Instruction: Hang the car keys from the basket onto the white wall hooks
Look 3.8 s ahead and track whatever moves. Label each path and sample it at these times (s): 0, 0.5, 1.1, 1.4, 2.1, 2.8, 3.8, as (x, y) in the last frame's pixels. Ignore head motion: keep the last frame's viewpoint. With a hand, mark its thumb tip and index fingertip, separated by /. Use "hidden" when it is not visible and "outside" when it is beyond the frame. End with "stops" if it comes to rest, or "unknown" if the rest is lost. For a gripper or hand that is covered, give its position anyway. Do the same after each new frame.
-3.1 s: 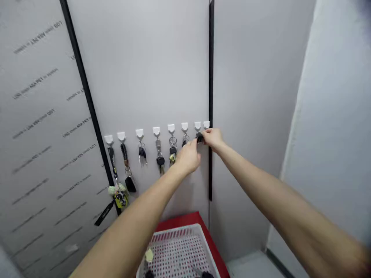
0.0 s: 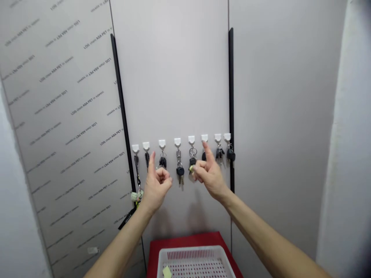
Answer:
lime green key fob with bow and strap: (137, 196) (137, 196) (147, 191) (134, 171) (185, 263) hidden hidden
black key fob with leather strap: (147, 159) (147, 159) (153, 183) (125, 156) (189, 246) hidden hidden
small bunch of black keys: (163, 161) (163, 161) (164, 160) (161, 135) hidden hidden hidden
black keys with metal clip: (180, 168) (180, 168) (180, 168) (180, 168) (180, 168) (182, 151) (185, 160)
keys with gold ornament: (192, 163) (192, 163) (192, 163) (192, 163) (192, 163) (200, 153) (193, 146)
left hand: (172, 177)/(153, 153) (173, 175)/(153, 149) (149, 175)/(147, 172) (134, 141)/(132, 144) (190, 248)/(190, 243) (182, 148)/(181, 149) (189, 153)/(183, 144)
right hand: (194, 167)/(203, 144) (181, 172)/(189, 144) (162, 164)/(164, 161) (159, 143)/(160, 145) unknown

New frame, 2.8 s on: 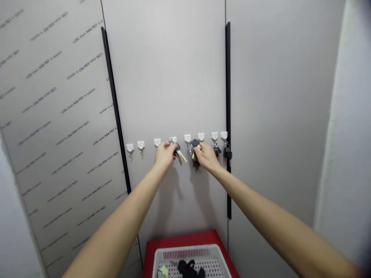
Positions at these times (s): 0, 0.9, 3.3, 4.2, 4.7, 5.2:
black keys with metal clip: (177, 151) (181, 160) (187, 263) hidden hidden hidden
keys with gold ornament: (195, 153) (188, 146) (193, 271) (175, 269) stops
round-headed black keys on ring: (202, 156) (202, 156) (204, 138) (209, 130) (207, 139) (207, 195)
splayed bunch of black and silver keys: (216, 150) hidden (212, 143) (214, 142) (212, 148) (215, 206)
left hand: (177, 148)/(177, 149) (184, 153)/(178, 144) (188, 276)/(186, 270) (201, 169)/(201, 162) (203, 144)/(204, 141) (204, 179)/(212, 184)
right hand: (196, 148)/(194, 152) (189, 136)/(187, 142) (210, 127)/(202, 127) (222, 127)/(215, 127) (211, 132)/(206, 134) (211, 186)/(203, 189)

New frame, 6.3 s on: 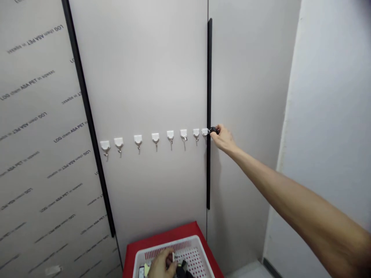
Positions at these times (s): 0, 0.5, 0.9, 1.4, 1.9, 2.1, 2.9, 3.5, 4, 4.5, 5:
lime green key fob with bow and strap: (144, 271) (144, 271) (144, 271) (144, 271) (144, 271) (144, 271) outside outside (154, 261) (147, 241) (149, 222)
black car keys on small ring: (214, 130) (199, 130) (185, 261) hidden hidden hidden hidden hidden hidden hidden hidden
left hand: (172, 265)/(175, 253) (172, 268)/(176, 260) (163, 261)/(165, 255) (137, 171)/(143, 196) (137, 175)/(142, 201) (136, 177)/(140, 203) outside/(155, 269) outside (151, 260)/(154, 248) (145, 227)/(144, 221) (146, 211)/(145, 211)
right hand: (214, 134)/(213, 133) (199, 135)/(198, 137) (192, 270)/(186, 267) (164, 170)/(163, 195) (158, 173)/(161, 196) (158, 173)/(159, 197) (167, 271)/(163, 259) (175, 258)/(168, 257) (164, 258)/(158, 263) outside/(141, 268) (148, 253)/(150, 231)

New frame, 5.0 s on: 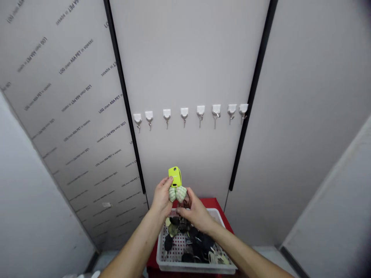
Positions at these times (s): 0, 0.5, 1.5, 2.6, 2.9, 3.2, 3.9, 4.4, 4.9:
lime green key fob with bow and strap: (177, 188) (171, 193) (167, 212) (145, 181) (146, 167) (149, 173) (143, 171) stops
keys with gold ornament: (173, 228) (173, 228) (173, 228) (173, 228) (173, 228) (173, 228) (187, 232) (184, 224) (181, 215)
left hand: (175, 178)/(173, 178) (163, 187)/(159, 181) (167, 183)/(167, 195) (145, 158)/(144, 161) (142, 145)/(141, 150) (145, 155)/(146, 156) (183, 240)/(187, 228) (175, 226)/(181, 222) (179, 199)/(180, 191)
right hand: (176, 209)/(177, 194) (183, 198)/(179, 194) (173, 170)/(172, 187) (133, 142)/(137, 148) (133, 128)/(138, 139) (136, 138)/(140, 146) (200, 235)/(199, 234) (201, 213)/(203, 216) (178, 201)/(180, 209)

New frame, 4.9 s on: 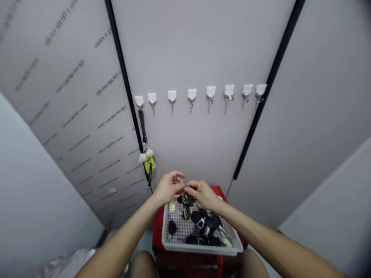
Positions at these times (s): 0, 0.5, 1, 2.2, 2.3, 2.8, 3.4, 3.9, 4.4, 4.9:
keys with gold ornament: (185, 202) (159, 127) (155, 124) (154, 128) stops
splayed bunch of black and silver keys: hidden hidden hidden (199, 225) (200, 219) (193, 202) (189, 189) (199, 181) (172, 116) (174, 119)
left hand: (185, 187)/(185, 179) (151, 120)/(156, 115) (151, 128)/(151, 118) (192, 226)/(199, 225) (195, 219)/(202, 219) (192, 198)/(193, 201) (188, 197)/(192, 187) (169, 173)/(176, 172) (171, 122)/(173, 109) (177, 160)/(180, 150)
right hand: (184, 189)/(186, 197) (156, 111)/(156, 117) (159, 114)/(158, 119) (203, 228)/(203, 230) (202, 214)/(202, 219) (197, 202)/(193, 200) (192, 193)/(193, 196) (194, 174)/(196, 179) (174, 103)/(172, 108) (184, 145)/(179, 142)

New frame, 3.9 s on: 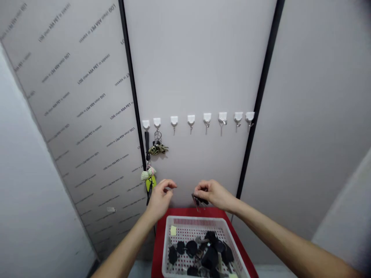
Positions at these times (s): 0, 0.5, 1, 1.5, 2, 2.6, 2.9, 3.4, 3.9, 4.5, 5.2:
black key fob with leather strap: hidden hidden hidden hidden (199, 232) (193, 201) (189, 162) (193, 154) stops
black keys with metal clip: hidden hidden hidden hidden hidden hidden hidden hidden hidden (216, 259) (214, 188)
splayed bunch of black and silver keys: (199, 200) (174, 137) stops
left hand: (171, 191)/(177, 189) (173, 143)/(175, 132) (178, 178)/(181, 168) (193, 255)/(195, 241) (190, 227)/(194, 226) (195, 194)/(196, 195) (192, 150)/(192, 150) (192, 153)/(191, 149) (201, 268)/(204, 259) (198, 264)/(203, 262) (211, 193)/(214, 190)
right hand: (195, 193)/(197, 198) (176, 127)/(174, 131) (185, 163)/(180, 160) (210, 247)/(202, 237) (204, 229)/(199, 226) (191, 181)/(190, 172) (189, 134)/(193, 132) (194, 131)/(194, 130) (221, 271)/(211, 261) (212, 248)/(212, 244) (212, 174)/(215, 175)

